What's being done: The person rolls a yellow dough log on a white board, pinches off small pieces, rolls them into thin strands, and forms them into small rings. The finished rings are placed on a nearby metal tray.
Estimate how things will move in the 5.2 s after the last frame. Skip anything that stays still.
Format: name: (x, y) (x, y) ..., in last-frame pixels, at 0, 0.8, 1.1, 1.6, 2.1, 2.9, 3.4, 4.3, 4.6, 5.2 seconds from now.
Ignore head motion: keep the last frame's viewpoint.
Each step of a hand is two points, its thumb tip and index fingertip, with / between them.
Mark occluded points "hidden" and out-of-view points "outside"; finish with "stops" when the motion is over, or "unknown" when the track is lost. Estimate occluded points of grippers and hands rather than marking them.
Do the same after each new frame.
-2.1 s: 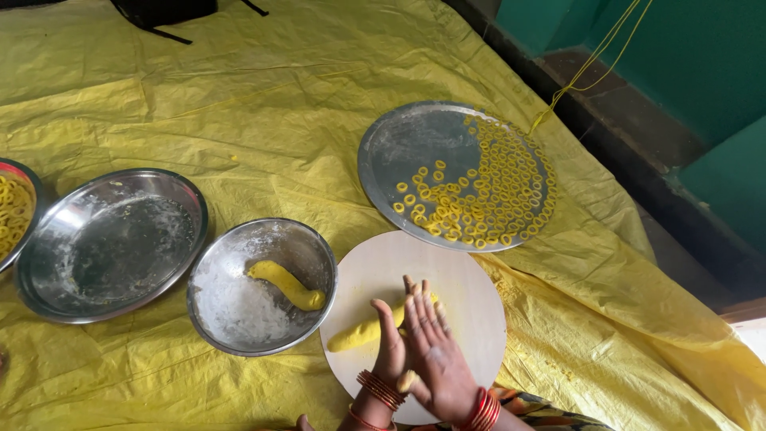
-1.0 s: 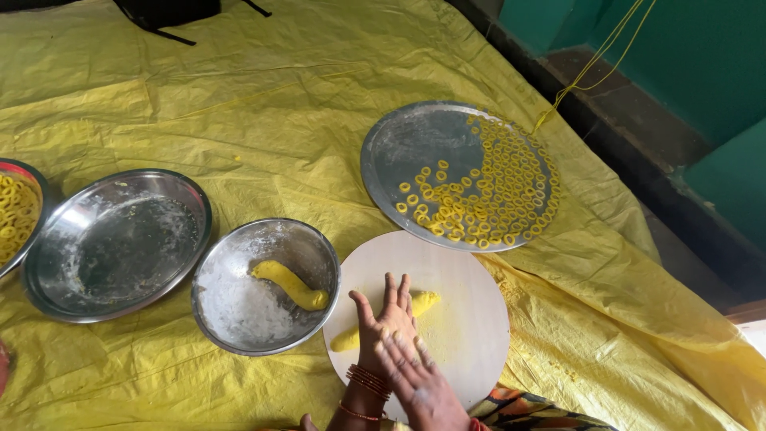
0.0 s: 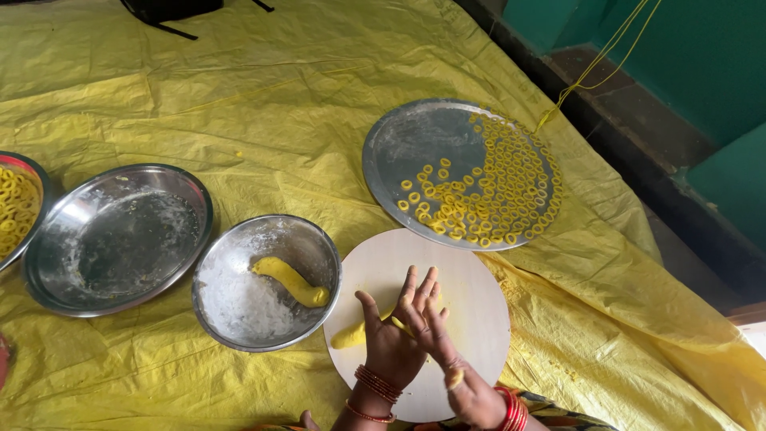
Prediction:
small yellow dough piece: (399, 323) (398, 324) (382, 344) (382, 342) (376, 339) (385, 333) (389, 326) (386, 340) (402, 326) (416, 329)
left hand: (356, 292)/(419, 265) (345, 296)/(401, 267) (329, 297)/(383, 259) (328, 296)/(382, 257) (325, 295)/(380, 253) (338, 299)/(392, 254) (344, 296)/(396, 255) (351, 293)/(395, 256) (367, 290)/(415, 270) (366, 304)/(427, 309)
right hand: (457, 370)/(426, 304) (401, 386)/(415, 306) (394, 402)/(386, 347) (412, 401)/(389, 343) (394, 392)/(400, 321) (399, 405)/(403, 326) (405, 377)/(404, 329) (403, 398)/(404, 331) (421, 352)/(430, 300) (441, 337)/(442, 325)

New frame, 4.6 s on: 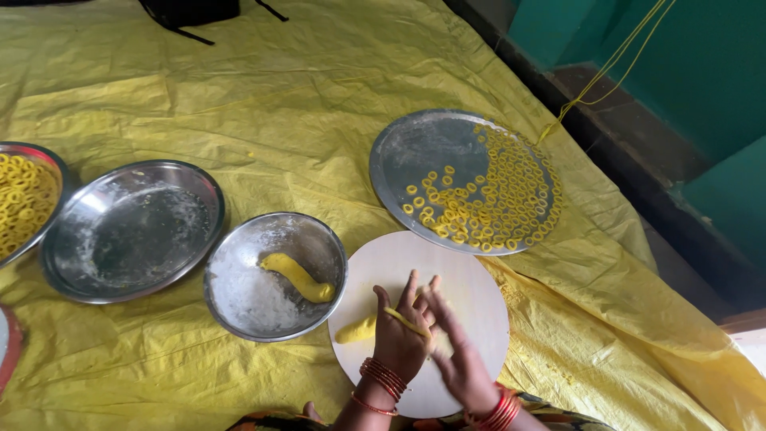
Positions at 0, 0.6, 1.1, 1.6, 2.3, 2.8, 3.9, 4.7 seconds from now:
small yellow dough piece: (406, 322) (419, 325) (440, 323) (447, 323) (450, 333) (447, 335) (444, 339) (456, 329)
left hand: (372, 286)/(419, 269) (371, 299)/(430, 306) (417, 328)/(426, 303) (425, 319)/(425, 305) (443, 331)/(444, 324) (443, 331)/(442, 323) (439, 333)/(444, 336) (385, 307)/(383, 311)
right hand: (424, 345)/(434, 295) (443, 334)/(444, 323) (472, 323)/(459, 317) (467, 326)/(459, 313) (466, 323)/(460, 308) (460, 325)/(450, 317) (450, 343)/(453, 318) (468, 326)/(463, 308)

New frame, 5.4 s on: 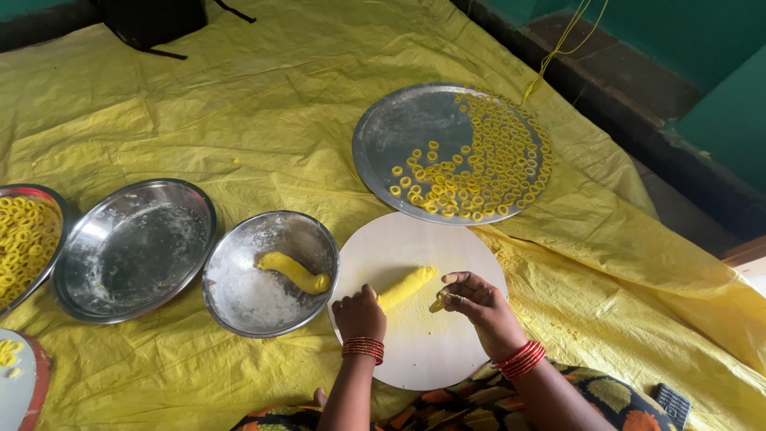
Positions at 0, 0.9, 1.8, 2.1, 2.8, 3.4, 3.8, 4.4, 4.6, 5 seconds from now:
left hand: (376, 300)/(372, 300) (432, 304)/(431, 302) (431, 303)/(430, 306) (431, 308)/(432, 303) (429, 302)/(429, 298) (429, 304)/(429, 304) (425, 298)/(428, 300) (432, 309)/(429, 294) (431, 310)/(428, 295) (428, 302)/(430, 297)
right hand: (448, 299)/(444, 283) (445, 303)/(441, 297) stops

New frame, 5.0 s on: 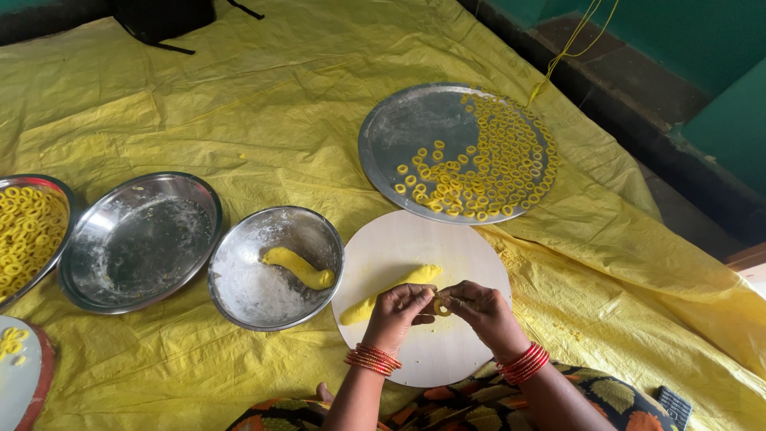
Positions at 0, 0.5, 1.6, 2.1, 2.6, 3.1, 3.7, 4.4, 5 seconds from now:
left hand: (432, 298)/(433, 293) (427, 296)/(429, 288) (429, 297)/(432, 290) (432, 300)/(432, 290) (434, 298)/(435, 295) (428, 293)/(432, 296) (430, 296)/(425, 293) (401, 276)/(392, 262) (385, 264)/(375, 247)
right hand: (447, 303)/(442, 298) (452, 295)/(442, 284) (455, 295)/(447, 284) (454, 295)/(448, 286) (450, 302)/(448, 288) (448, 301)/(444, 282) (444, 308)/(442, 289) (445, 297)/(438, 286) (488, 234)/(487, 225)

